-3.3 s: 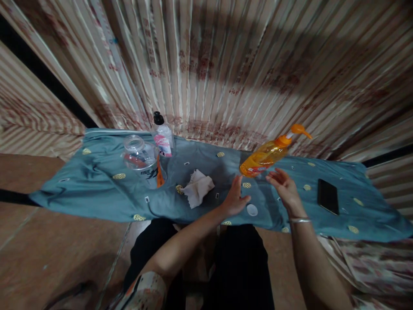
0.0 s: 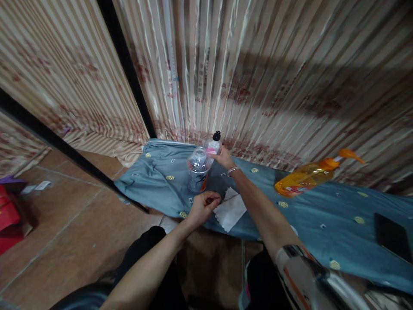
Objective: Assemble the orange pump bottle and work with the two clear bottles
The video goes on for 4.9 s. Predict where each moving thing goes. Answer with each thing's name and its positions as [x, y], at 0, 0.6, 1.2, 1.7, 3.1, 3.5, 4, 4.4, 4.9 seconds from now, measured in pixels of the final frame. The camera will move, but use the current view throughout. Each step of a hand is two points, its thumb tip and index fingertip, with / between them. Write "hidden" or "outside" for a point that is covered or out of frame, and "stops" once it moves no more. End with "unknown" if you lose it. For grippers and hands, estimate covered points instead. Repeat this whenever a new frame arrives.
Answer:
small clear bottle with pink label: [212, 151] [240, 193] [245, 210] [243, 214] [233, 193] stops
black bottle cap: [217, 136] [260, 172] [276, 192] [274, 195] [257, 167] [257, 169] stops
left hand: [221, 200]/[220, 196] [240, 217]/[226, 182] [240, 228]/[236, 197] [237, 235]/[235, 203] [232, 211]/[221, 184] stops
right hand: [204, 152]/[211, 146] [235, 195]/[242, 191] [260, 191]/[255, 186] [260, 193]/[254, 191] [241, 172]/[244, 171] [242, 174]/[246, 165] [242, 175]/[243, 166] [247, 174]/[240, 169] [245, 175]/[242, 168]

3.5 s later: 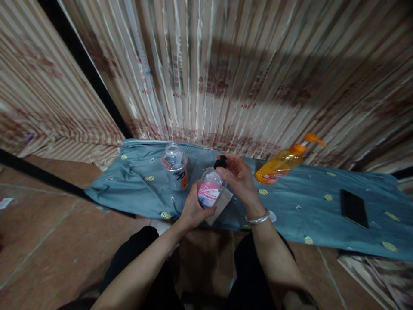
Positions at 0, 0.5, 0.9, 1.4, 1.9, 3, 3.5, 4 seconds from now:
black bottle cap: [221, 162] [220, 163] [221, 163] [222, 164] [223, 165] [254, 172] [264, 201] [264, 203]
right hand: [213, 169]/[220, 159] [213, 169]/[217, 161] [217, 168]/[213, 163] [216, 169]/[216, 162] [216, 170]/[216, 164] [249, 176]/[250, 171] [263, 204]/[260, 198] [214, 207]/[214, 189]

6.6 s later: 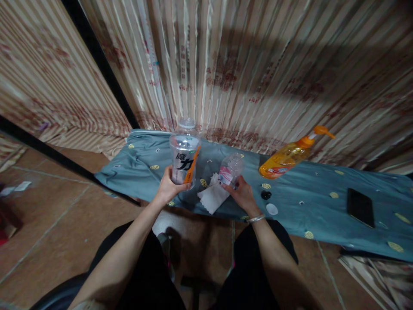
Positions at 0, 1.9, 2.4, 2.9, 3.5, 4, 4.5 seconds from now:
small clear bottle with pink label: [230, 171] [232, 175] [230, 175] [225, 173] stops
large clear bottle with orange-striped label: [185, 155] [186, 161] [186, 172] [185, 183] [184, 183] [183, 183] [182, 175]
left hand: [190, 184]/[177, 169] [171, 178]/[174, 166] unknown
right hand: [223, 184]/[231, 183] [230, 187]/[231, 178] [227, 186]/[228, 176] stops

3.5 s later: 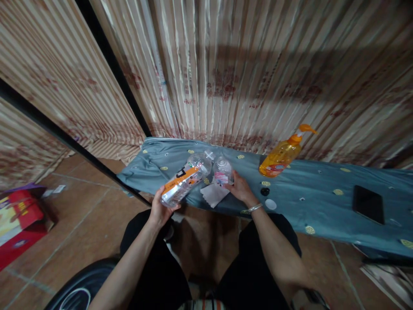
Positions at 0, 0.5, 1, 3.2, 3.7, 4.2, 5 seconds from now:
large clear bottle with orange-striped label: [188, 179] [187, 179] [186, 172] [179, 168] stops

